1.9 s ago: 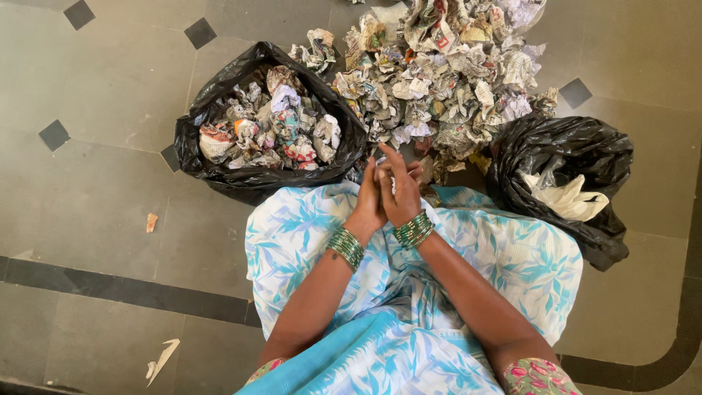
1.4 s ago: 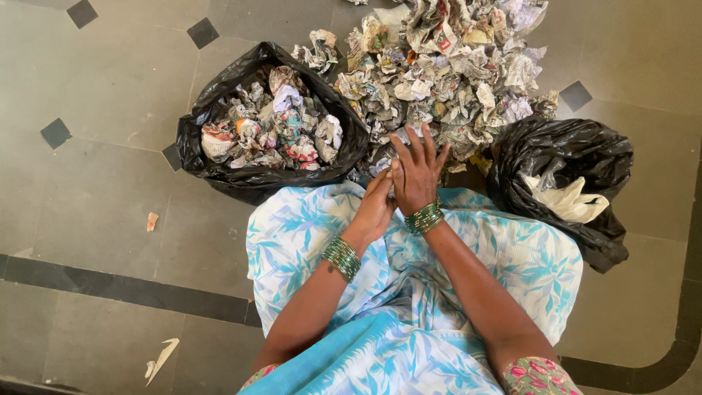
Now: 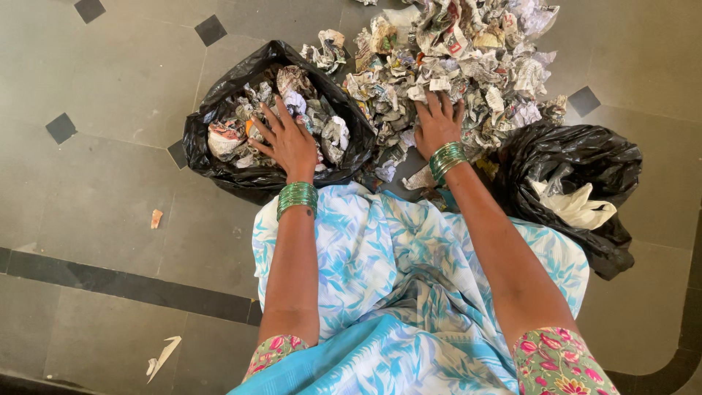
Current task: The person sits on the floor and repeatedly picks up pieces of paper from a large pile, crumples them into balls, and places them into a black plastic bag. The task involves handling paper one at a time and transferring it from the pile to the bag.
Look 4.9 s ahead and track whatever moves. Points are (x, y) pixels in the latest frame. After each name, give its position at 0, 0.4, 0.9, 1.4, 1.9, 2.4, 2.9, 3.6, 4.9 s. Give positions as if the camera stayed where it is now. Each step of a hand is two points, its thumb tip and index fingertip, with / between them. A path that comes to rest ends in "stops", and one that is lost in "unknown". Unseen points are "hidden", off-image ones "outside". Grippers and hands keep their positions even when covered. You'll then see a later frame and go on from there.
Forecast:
crumpled white paper: (430, 89) (433, 128) (412, 166) (421, 166) (417, 168) (419, 168) (432, 170) (430, 174) (422, 175)
left hand: (298, 121)/(277, 96) (324, 114)/(312, 87) (406, 162)/(412, 163) (413, 164)/(415, 161) (409, 163)/(415, 163) (397, 149)/(397, 151) (410, 163)/(407, 158) (405, 154)/(404, 161) (412, 176)/(408, 165)
right hand: (420, 129)/(418, 102) (439, 156)/(435, 142) (425, 195)/(414, 185) (432, 182)/(430, 173) (427, 179)/(432, 168) (449, 169)/(450, 164) (475, 159)/(480, 153) (466, 164)/(461, 165) (428, 185)/(438, 172)

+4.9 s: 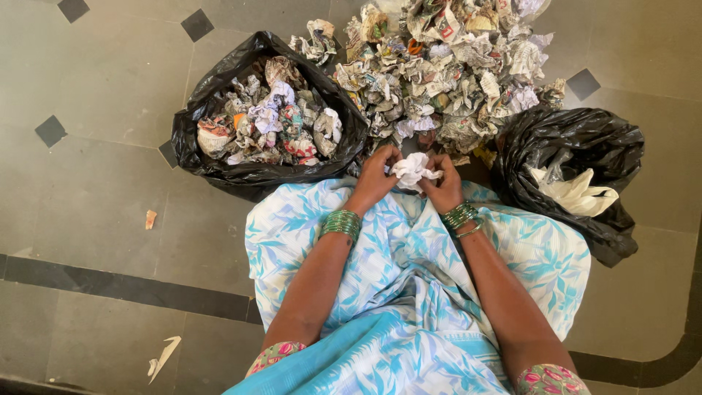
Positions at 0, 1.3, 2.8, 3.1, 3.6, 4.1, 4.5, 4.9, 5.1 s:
crumpled white paper: (412, 170) (403, 167) (413, 168) (409, 172) (409, 173) (408, 176) (423, 169) (440, 165) (427, 157)
left hand: (402, 172)/(398, 161) (411, 167)/(409, 140) (406, 166)/(417, 151) (414, 177)/(417, 160) (408, 167)/(413, 163) (409, 172)/(411, 147) (408, 169)/(411, 151) (371, 154)/(368, 130) (345, 161)/(334, 138)
right hand: (419, 179)/(429, 166) (415, 175)/(414, 163) (421, 174)/(427, 166) (417, 177)/(420, 170) (418, 174)/(413, 163) (403, 187)/(405, 158) (422, 166)/(418, 155) (441, 162)/(431, 187) (428, 152)/(422, 182)

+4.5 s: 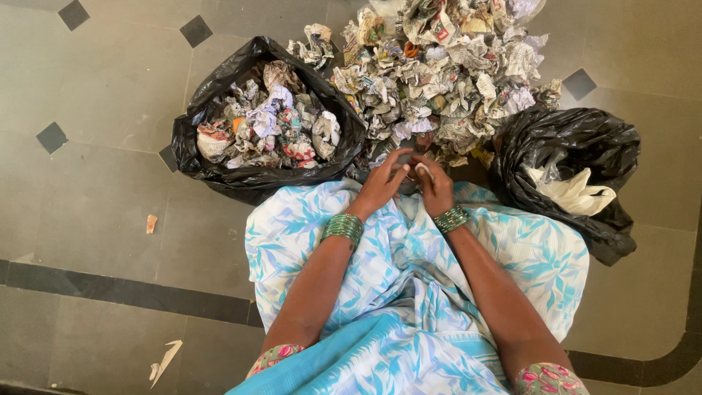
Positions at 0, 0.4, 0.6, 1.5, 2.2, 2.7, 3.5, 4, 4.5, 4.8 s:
crumpled white paper: (421, 169) (438, 165) (426, 157) (375, 137) hidden hidden hidden hidden hidden hidden
crumpled lavender paper sheet: (412, 127) (412, 127) (412, 127) (412, 127) (411, 128) (421, 139) (412, 165) (420, 169) (409, 175) (412, 171)
left hand: (406, 170)/(410, 151) (370, 154)/(367, 131) (344, 162)/(333, 140) (340, 171)/(330, 159) (395, 175)/(393, 159) (400, 164)/(394, 144) (417, 176)/(412, 164) (411, 168)/(412, 158) (412, 169)/(403, 161) (408, 164)/(400, 161)
right hand: (420, 167)/(417, 156) (439, 162)/(430, 188) (427, 153)/(421, 182) (373, 143)/(367, 135) (401, 156)/(417, 115) (424, 161)/(418, 152) (413, 180)/(418, 150) (411, 180)/(423, 158) (418, 172)/(416, 163) (428, 166)/(426, 163)

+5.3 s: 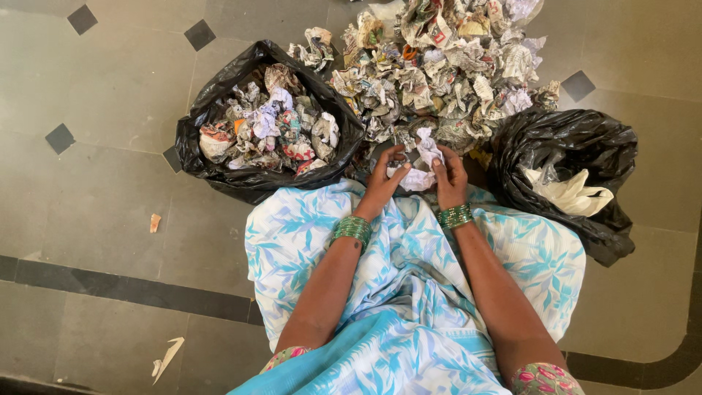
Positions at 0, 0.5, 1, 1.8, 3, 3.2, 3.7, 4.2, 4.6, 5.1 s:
crumpled lavender paper sheet: (419, 165) (403, 175) (412, 173) (409, 166) (406, 161) (402, 167) (407, 173) (408, 170) (409, 180) (402, 176)
left hand: (408, 167)/(403, 147) (408, 168)/(404, 147) (406, 165)/(403, 159) (394, 163)/(393, 158) (391, 155)/(387, 146) (390, 154)/(381, 146) (394, 155)/(394, 153) (402, 164)/(396, 154) (407, 173)/(408, 159) (412, 173)/(401, 154)
right hand: (436, 161)/(437, 148) (411, 176)/(413, 168) (434, 160)/(434, 159) (432, 171)/(426, 162) (435, 161)/(429, 166) (425, 167)/(417, 161) (415, 171)/(417, 171) (416, 172)/(418, 168) (418, 173)/(417, 161) (424, 167)/(410, 164)

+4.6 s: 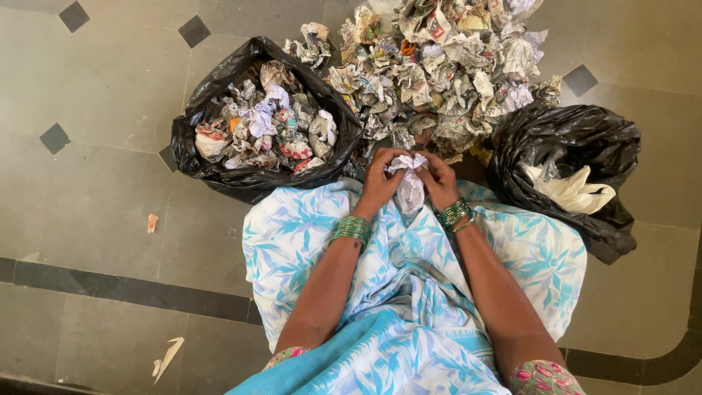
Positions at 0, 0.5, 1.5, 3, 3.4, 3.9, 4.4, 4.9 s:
crumpled lavender paper sheet: (408, 178) (401, 174) (400, 166) (415, 168) (424, 176) stops
left hand: (407, 170)/(407, 157) (412, 171)/(400, 151) (395, 163)/(390, 155) (408, 166)/(409, 163) (416, 168)/(444, 180) outside unknown
right hand: (418, 170)/(416, 158) (423, 165)/(410, 161) (402, 186)/(403, 165) (427, 167)/(419, 157) (425, 173)/(419, 169) (431, 174)/(427, 179) stops

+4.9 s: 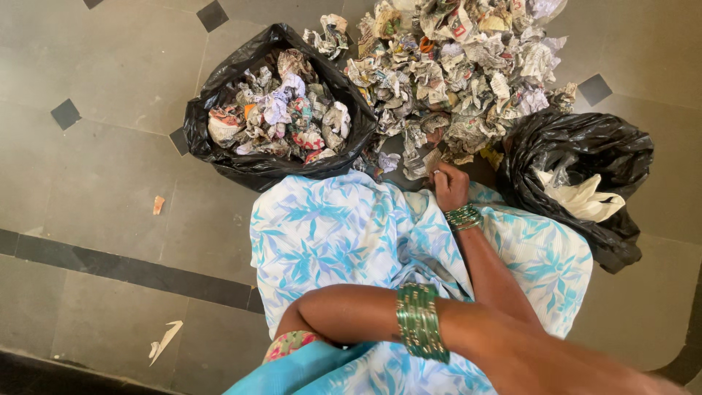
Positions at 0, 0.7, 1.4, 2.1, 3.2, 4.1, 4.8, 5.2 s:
crumpled lavender paper sheet: (437, 173) (424, 137) (330, 121) stops
crumpled newspaper piece: (465, 135) (465, 135) (465, 135) (463, 131) (420, 148) (424, 148) (420, 136) (418, 141)
right hand: (440, 172)/(435, 178) (424, 133)/(413, 146) (408, 153)/(407, 124) (457, 155)/(477, 118) (430, 161)/(442, 138) (446, 151)/(447, 152) (443, 162)/(441, 159) (450, 158)/(451, 148)

